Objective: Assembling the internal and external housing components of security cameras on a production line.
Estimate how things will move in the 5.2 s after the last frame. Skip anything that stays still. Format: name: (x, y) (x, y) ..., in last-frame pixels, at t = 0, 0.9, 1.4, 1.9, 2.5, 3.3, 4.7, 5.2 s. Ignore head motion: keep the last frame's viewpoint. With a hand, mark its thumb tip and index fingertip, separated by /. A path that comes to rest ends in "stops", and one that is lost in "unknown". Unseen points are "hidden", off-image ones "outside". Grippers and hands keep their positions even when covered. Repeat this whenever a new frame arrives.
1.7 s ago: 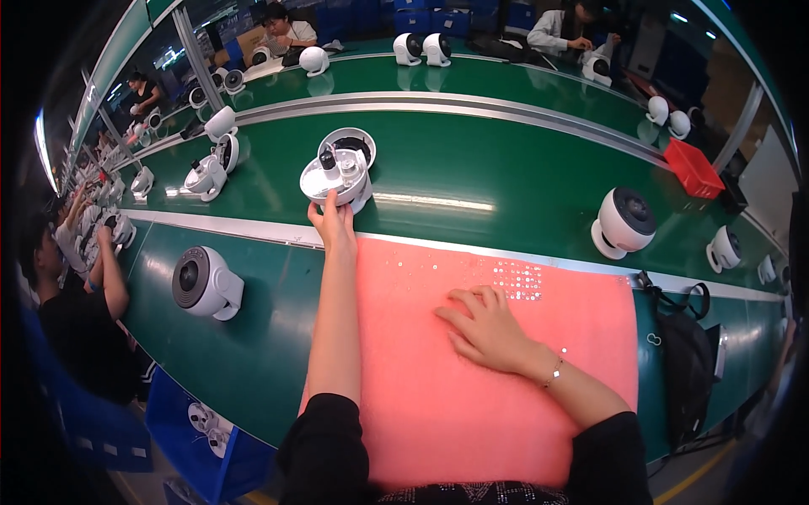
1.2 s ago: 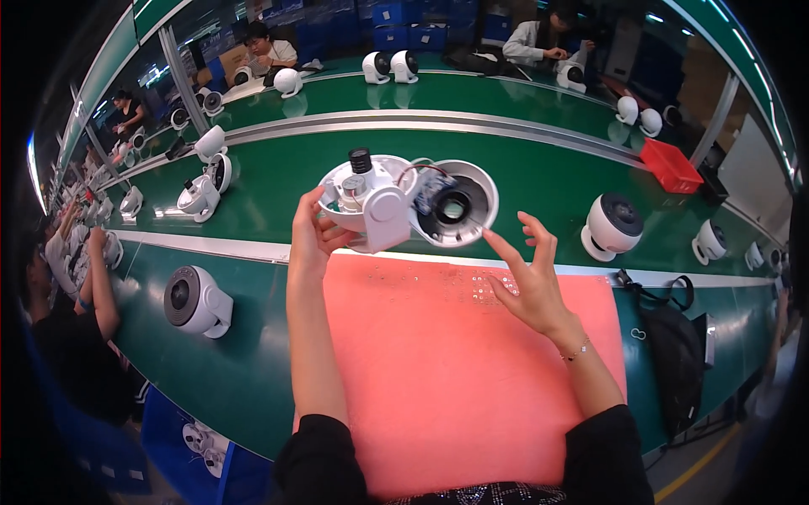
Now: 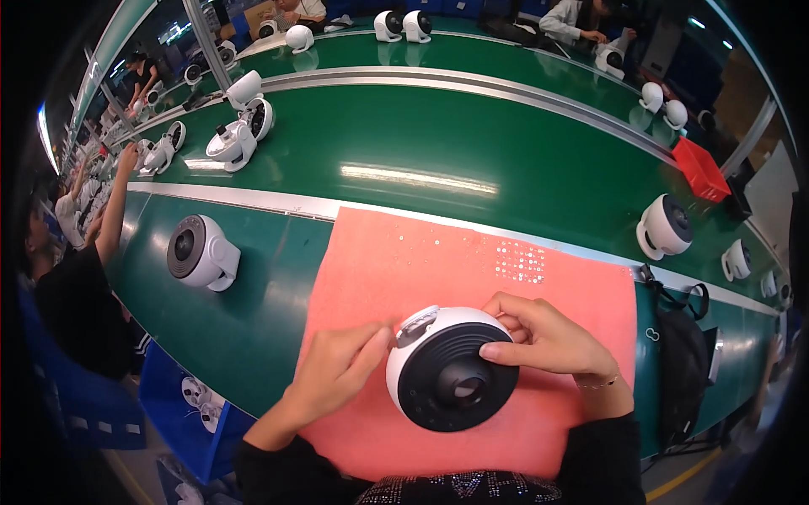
white dome security camera with black face: (451, 367) (447, 362) (448, 365) (454, 369) (532, 289) (572, 205) (663, 236) (663, 236)
white dome security camera with black face: (235, 139) (235, 139) (235, 139) (235, 139) (235, 139) (235, 139) (376, 170) (449, 311)
left hand: (398, 345)/(398, 319) (418, 385)/(367, 371) (414, 388)/(363, 371) (429, 393)/(418, 329) (445, 344)/(436, 244) (446, 214)/(458, 204) (288, 146)/(295, 162) (280, 175)/(304, 181)
right hand: (480, 351)/(478, 334) (474, 315)/(495, 329) (457, 409)/(424, 368) (460, 363)/(463, 314) (512, 345)/(546, 218) (525, 261)/(577, 180) (488, 288)/(472, 244) (505, 312)/(486, 310)

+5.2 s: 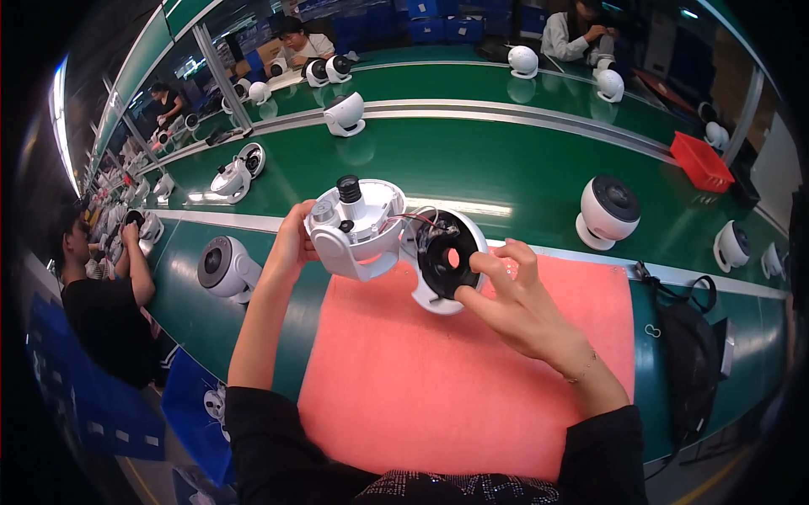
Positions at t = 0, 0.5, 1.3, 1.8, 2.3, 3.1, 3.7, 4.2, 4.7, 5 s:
white dome security camera with black face: (386, 237) (399, 347) (359, 363) (362, 363) (352, 365) (324, 363) (289, 316) (338, 227) (457, 181) (519, 182)
left hand: (309, 200)/(328, 207) (414, 304)/(426, 315) (380, 425)/(360, 354) (366, 403)/(337, 394) (361, 403)/(325, 397) (337, 398)/(305, 398) (343, 395)/(321, 304) (302, 274)/(340, 224) (377, 182)/(421, 170) (472, 172)/(492, 183)
right hand: (489, 301)/(469, 296) (464, 358)/(458, 307) (443, 398)/(460, 377) (419, 345)/(458, 358) (392, 413)/(364, 383) (365, 419)/(329, 372) (339, 380)/(359, 295) (370, 308)/(423, 195) (442, 246)/(501, 158) (525, 189)/(536, 181)

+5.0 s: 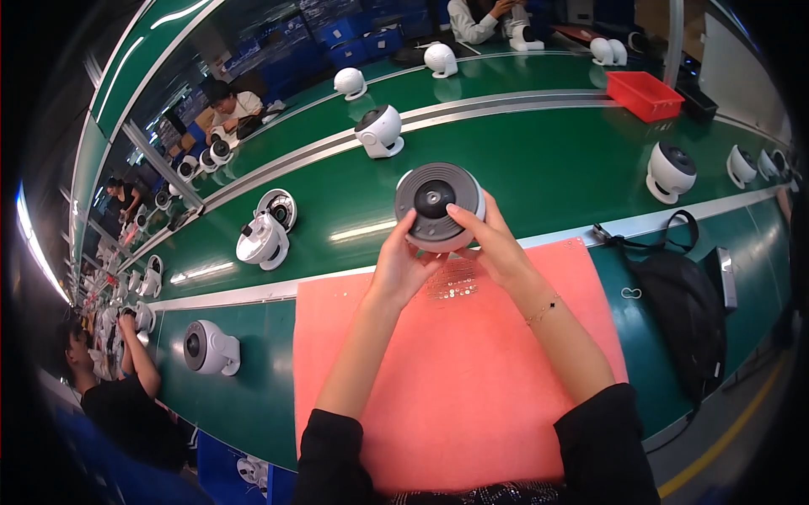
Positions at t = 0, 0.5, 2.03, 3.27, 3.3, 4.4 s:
white dome security camera with black face: (439, 208) (475, 197) (434, 177) stops
white dome security camera with black face: (378, 131) (378, 131) (437, 119) (442, 117) (446, 118) (423, 182)
left hand: (402, 206)/(428, 205) (491, 258)/(471, 231) (476, 332)/(481, 298) (454, 337)/(465, 297) (458, 336)/(467, 293) (247, 235)/(276, 232)
right hand: (452, 207)/(467, 189) (488, 194)/(500, 188) (414, 147)/(440, 127) (432, 136)/(445, 138) (437, 138)/(450, 140) (434, 274)/(442, 255)

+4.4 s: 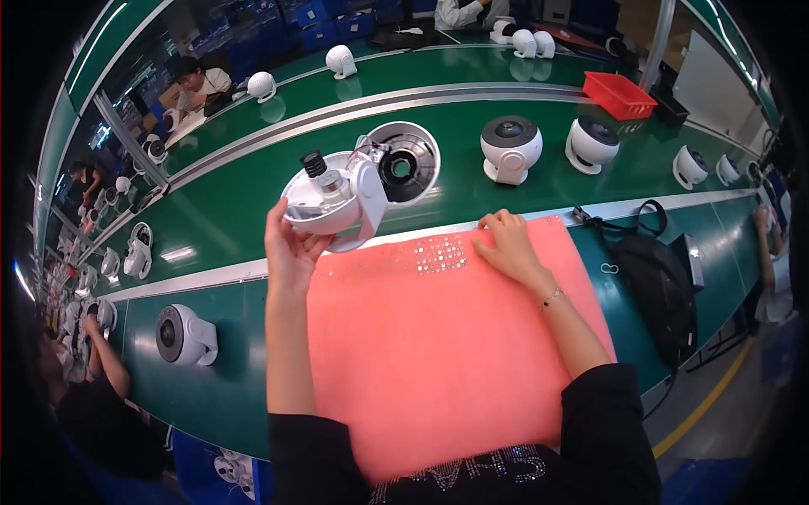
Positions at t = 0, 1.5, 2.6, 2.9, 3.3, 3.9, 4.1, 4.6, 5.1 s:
white dome security camera with black face: (350, 192) (291, 400) (253, 390) (248, 387) (231, 384) (228, 385) (194, 366) (138, 297) (158, 271)
left hand: (281, 198)/(310, 198) (288, 411)/(291, 408) (302, 432)/(285, 419) (292, 426)/(269, 433) (278, 424)/(255, 432) (271, 421)/(271, 411) (255, 420)/(229, 362) (181, 334)/(198, 288) (171, 289)/(201, 258)
right hand: (478, 245)/(484, 226) (331, 389)/(329, 363) (288, 364)/(320, 350) (281, 352)/(319, 346) (266, 391)/(269, 352) (245, 374)/(260, 354) (241, 395)/(240, 340) (205, 337)/(215, 246) (205, 319)/(216, 236)

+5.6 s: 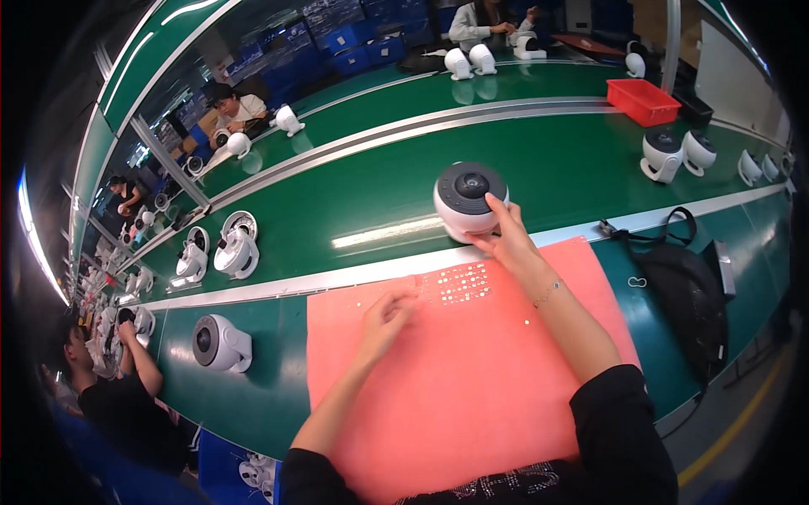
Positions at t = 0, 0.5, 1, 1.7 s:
white dome security camera with black face: (470, 202) (442, 207) stops
white dome security camera with black face: (236, 247) (236, 247) (250, 246) (267, 253)
left hand: (402, 301)/(408, 294) (285, 260)/(294, 278) (241, 259)/(256, 268) (229, 268)/(248, 267)
right hand: (489, 194)/(491, 202) (403, 305)/(402, 293) (395, 334)/(392, 328) (391, 314)/(370, 280)

